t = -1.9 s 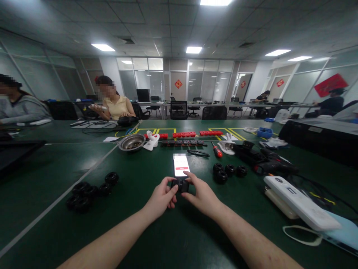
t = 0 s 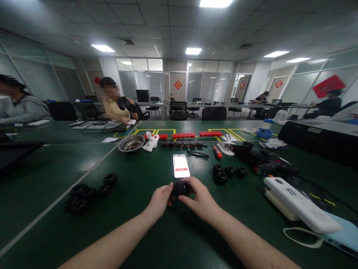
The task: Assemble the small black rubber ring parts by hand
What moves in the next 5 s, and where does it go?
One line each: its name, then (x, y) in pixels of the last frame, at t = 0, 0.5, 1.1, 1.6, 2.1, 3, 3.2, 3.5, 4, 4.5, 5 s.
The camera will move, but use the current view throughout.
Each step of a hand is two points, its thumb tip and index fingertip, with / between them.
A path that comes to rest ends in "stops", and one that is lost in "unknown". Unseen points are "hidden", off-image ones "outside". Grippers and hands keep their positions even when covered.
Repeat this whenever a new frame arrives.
left hand: (174, 182)/(177, 191) (180, 189)/(177, 185) (177, 186)/(176, 185) (172, 180)/(175, 198) (175, 183)/(177, 179) (171, 180)/(179, 188) (178, 186)/(180, 184) (174, 183)/(177, 202) (175, 184)/(176, 184) (173, 181)/(177, 187) (177, 185)/(179, 192)
right hand: (182, 197)/(181, 182) (184, 195)/(183, 181) (182, 196)/(183, 182) (179, 206)/(175, 183) (184, 192)/(181, 179) (183, 197)/(175, 182) (186, 193)/(179, 177) (182, 198)/(177, 184) (182, 196)/(183, 182) (181, 202)/(179, 188) (183, 192)/(181, 176)

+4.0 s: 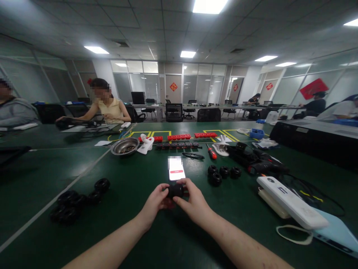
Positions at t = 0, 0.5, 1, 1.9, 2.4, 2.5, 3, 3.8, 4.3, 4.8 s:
left hand: (169, 187)/(170, 187) (168, 185)/(171, 190) (170, 188)/(173, 196) (170, 186)/(170, 192) (172, 193)/(173, 184) (173, 195)/(170, 180) (167, 187)/(171, 190) (172, 194)/(171, 180) (164, 184)/(170, 187) (174, 196)/(173, 185)
right hand: (177, 199)/(177, 185) (175, 206)/(173, 191) (177, 196)/(175, 179) (176, 201)/(175, 181) (174, 201)/(173, 188) (174, 200)/(173, 187) (173, 207)/(173, 192) (177, 198)/(173, 182) (175, 202)/(172, 186) (177, 196)/(176, 180)

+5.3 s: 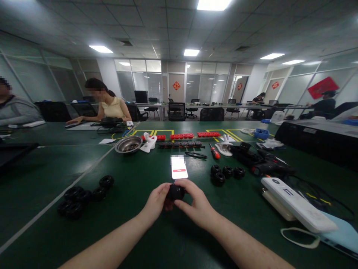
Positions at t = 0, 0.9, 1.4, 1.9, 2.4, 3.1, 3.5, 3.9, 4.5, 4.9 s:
left hand: (170, 183)/(175, 188) (168, 181)/(172, 187) (179, 194)/(176, 184) (167, 182)/(176, 191) (176, 190)/(175, 184) (170, 183)/(173, 195) (165, 183)/(173, 185) (175, 189)/(175, 188) (176, 191)/(176, 185) (169, 183)/(175, 193)
right hand: (179, 200)/(174, 185) (181, 200)/(177, 180) (181, 192)/(182, 180) (176, 203)/(171, 185) (181, 192)/(181, 174) (178, 199)/(177, 182) (180, 196)/(177, 179) (180, 192)/(182, 179) (180, 190)/(179, 180) (178, 201)/(174, 184)

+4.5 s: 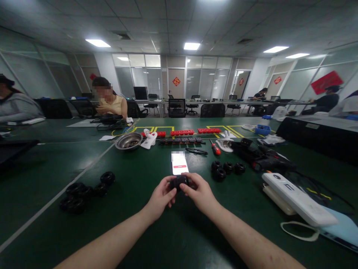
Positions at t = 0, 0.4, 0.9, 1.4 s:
black rubber ring: (180, 182) (178, 187) (184, 185) (185, 200)
left hand: (177, 187)/(177, 180) (170, 178)/(176, 188) (182, 194)/(184, 195) (185, 210)/(190, 200)
right hand: (181, 185)/(180, 175) (179, 196)/(174, 180) (182, 190)/(179, 176) (187, 211)/(176, 196)

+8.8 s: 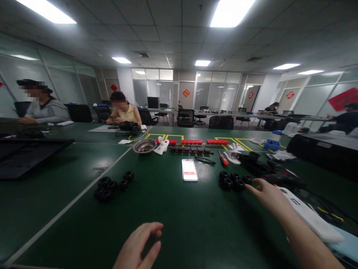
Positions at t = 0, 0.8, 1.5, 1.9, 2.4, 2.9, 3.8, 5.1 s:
black rubber ring: (129, 176) (128, 174) (202, 197) (192, 192) (188, 186) (192, 196) (193, 197) (190, 194)
right hand: (244, 184)/(249, 181) (126, 176)/(126, 173) (202, 192)/(199, 193) (195, 182)/(195, 192) (193, 187)/(191, 182) (195, 188)/(194, 198) (194, 190)/(191, 193) (195, 200)/(193, 179)

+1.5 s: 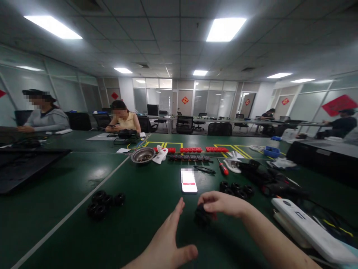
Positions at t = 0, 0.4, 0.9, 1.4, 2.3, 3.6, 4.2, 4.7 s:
black rubber ring: (202, 214) (192, 207) (188, 200) (191, 211) (192, 212) (190, 209) (188, 208) (190, 206)
left hand: (198, 251)/(182, 202) (199, 206)/(193, 198) (184, 194)/(187, 200) (197, 212)/(192, 206) (189, 199)/(191, 206) unknown
right hand: (202, 208)/(199, 210) (195, 196)/(195, 207) (193, 202)/(190, 196) (194, 203)/(193, 214) (193, 205)/(191, 207) (195, 216)/(193, 193) (194, 209)/(194, 194) (194, 211)/(192, 199)

